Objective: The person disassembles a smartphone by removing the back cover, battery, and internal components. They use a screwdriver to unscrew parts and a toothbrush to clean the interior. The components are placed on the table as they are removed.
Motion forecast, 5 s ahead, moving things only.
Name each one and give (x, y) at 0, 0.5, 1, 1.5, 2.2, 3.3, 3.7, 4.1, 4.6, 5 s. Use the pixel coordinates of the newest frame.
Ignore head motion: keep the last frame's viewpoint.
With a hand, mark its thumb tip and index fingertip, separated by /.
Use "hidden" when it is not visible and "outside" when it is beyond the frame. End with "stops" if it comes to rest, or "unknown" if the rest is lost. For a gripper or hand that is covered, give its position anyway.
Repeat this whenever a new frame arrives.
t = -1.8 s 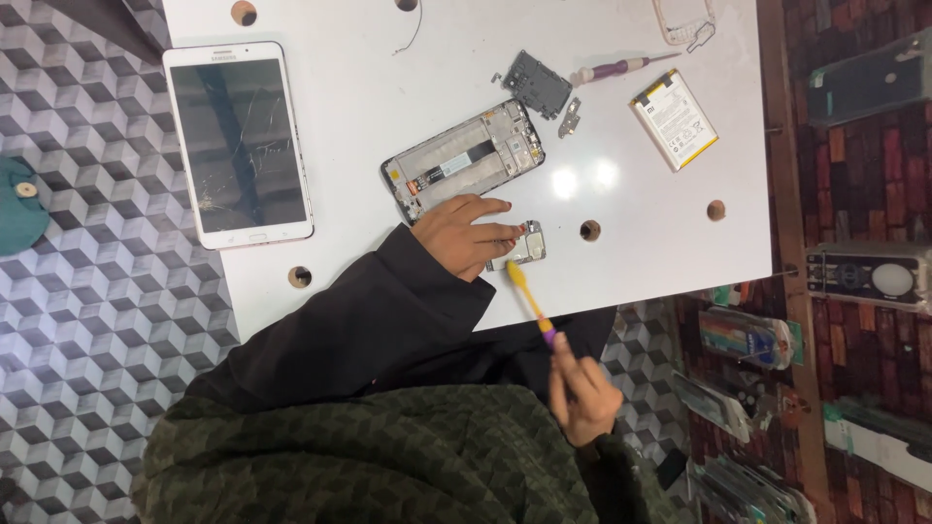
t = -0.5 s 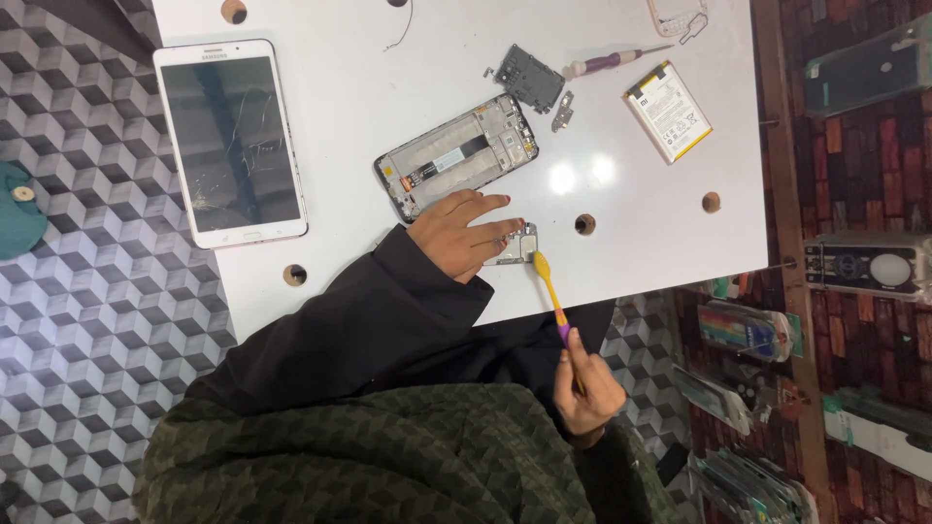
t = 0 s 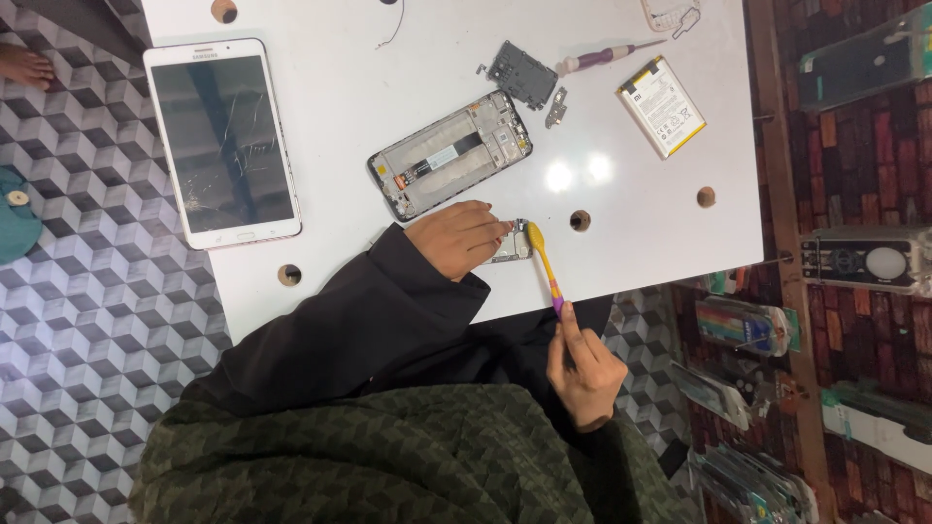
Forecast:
yellow and purple toothbrush: (556, 294) (543, 283) (549, 291) (549, 300) (531, 295) (514, 290) (518, 292) (527, 290) (612, 285) (564, 298)
small phone circuit board: (505, 242) (507, 238) (509, 241) (501, 245) (488, 253) (490, 252) (492, 250) (492, 251) (499, 249) (500, 246)
left hand: (485, 250)/(496, 240) (491, 250)/(490, 244) (495, 249)/(493, 245) (493, 246)/(487, 221) (486, 267)/(512, 199) (484, 262)/(519, 201) (487, 261)/(522, 202) (486, 262)/(521, 199) (495, 247)/(520, 217) (497, 281)/(506, 231)
right hand: (561, 326)/(568, 299) (550, 319)/(552, 290) (561, 322)/(563, 302) (560, 329)/(565, 305) (549, 326)/(545, 300) (530, 322)/(526, 294) (536, 324)/(533, 296) (546, 326)/(542, 302) (607, 321)/(617, 293) (573, 328)/(581, 302)

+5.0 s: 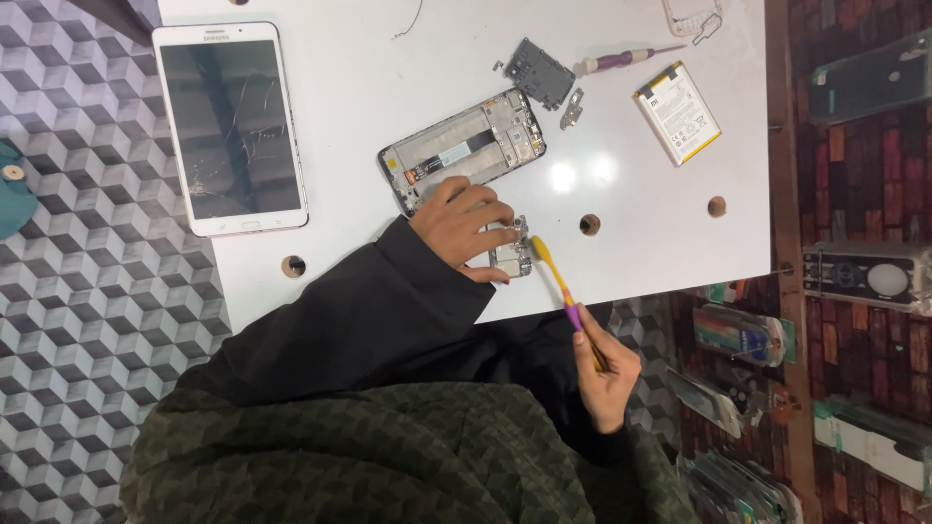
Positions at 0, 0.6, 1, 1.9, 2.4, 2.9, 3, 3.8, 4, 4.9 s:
yellow and purple toothbrush: (569, 303) (568, 313) (562, 319) (553, 293) (567, 300) (570, 306) (569, 307) (566, 317) (571, 318) (577, 324)
left hand: (505, 284)/(517, 233) (498, 281)/(507, 243) stops
right hand: (578, 333)/(586, 308) (585, 349)/(585, 320) (579, 357)/(578, 324) (591, 321)/(574, 289) (608, 327)/(587, 299) (605, 332)/(588, 300) (603, 336)/(587, 301) (602, 342)/(587, 309) (609, 342)/(590, 311) (607, 353)/(599, 324)

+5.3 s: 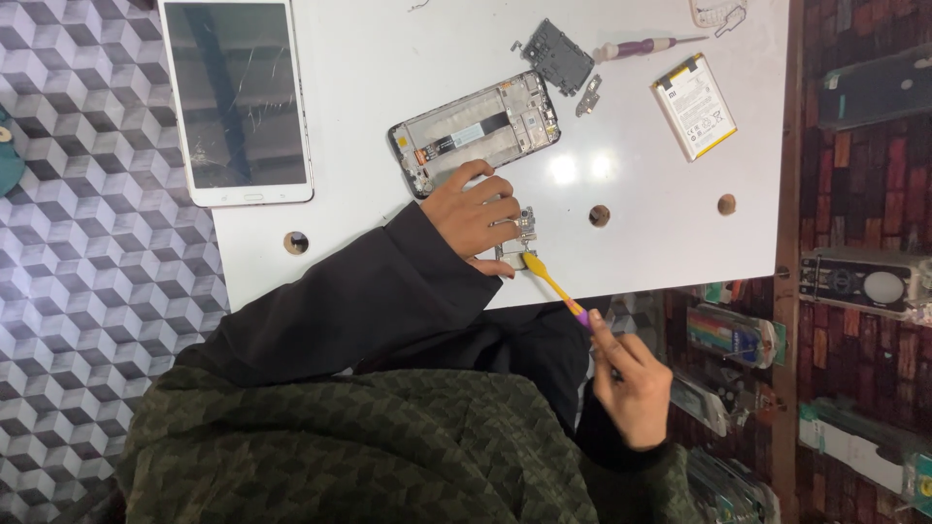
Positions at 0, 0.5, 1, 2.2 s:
yellow and purple toothbrush: (575, 309) (577, 312) (578, 290) (545, 286)
left hand: (509, 276)/(512, 232) (511, 278)/(507, 232) (514, 281)/(512, 232) (495, 277)/(543, 185)
right hand: (597, 342)/(596, 311) (593, 349)/(595, 315) (586, 328)/(593, 298) (558, 318)/(560, 293)

